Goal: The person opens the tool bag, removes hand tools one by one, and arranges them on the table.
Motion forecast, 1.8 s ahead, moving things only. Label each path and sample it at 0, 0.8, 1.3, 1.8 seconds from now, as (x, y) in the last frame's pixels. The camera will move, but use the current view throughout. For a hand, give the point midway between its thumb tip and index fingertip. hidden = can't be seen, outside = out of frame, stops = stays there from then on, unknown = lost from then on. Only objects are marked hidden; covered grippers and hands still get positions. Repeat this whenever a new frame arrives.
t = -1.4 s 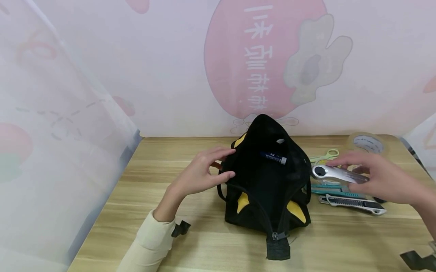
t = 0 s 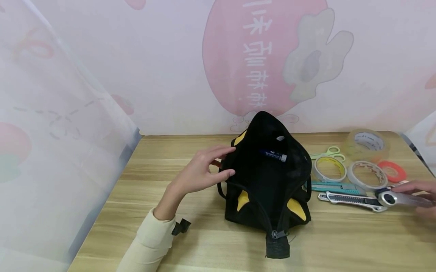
silver utility knife with round black dial: (405, 199) (414, 203) stops
right hand: (389, 201) (394, 201) (381, 190) (356, 169)

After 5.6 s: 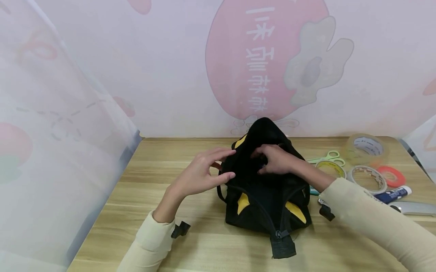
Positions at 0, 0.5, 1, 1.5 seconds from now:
blue glue stick: hidden (259, 179) (258, 178) (261, 169)
right hand: (246, 165) (246, 177) (245, 176) (245, 168)

